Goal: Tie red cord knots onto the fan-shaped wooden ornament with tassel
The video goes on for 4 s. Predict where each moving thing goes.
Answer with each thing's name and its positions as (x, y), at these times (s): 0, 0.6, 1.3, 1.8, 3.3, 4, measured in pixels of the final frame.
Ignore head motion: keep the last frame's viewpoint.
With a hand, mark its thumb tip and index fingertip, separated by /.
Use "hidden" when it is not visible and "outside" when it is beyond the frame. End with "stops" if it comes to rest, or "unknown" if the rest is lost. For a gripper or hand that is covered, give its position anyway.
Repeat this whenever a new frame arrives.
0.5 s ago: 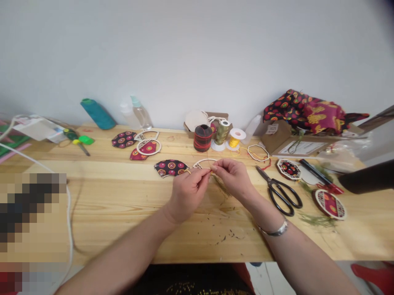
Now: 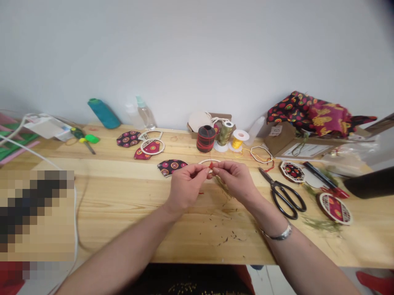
red cord: (211, 166) (210, 166) (208, 166) (217, 174) (208, 167) (208, 169)
left hand: (209, 169)/(212, 171) (209, 169)/(210, 172) (207, 168)/(208, 171) (214, 176)/(218, 177) (207, 168)/(208, 170) (207, 169)/(209, 171)
right hand: (211, 169)/(209, 173) (215, 170)/(210, 174) (213, 172)/(208, 175) (220, 168)/(215, 172) (210, 176)/(206, 181) (217, 176)/(214, 181)

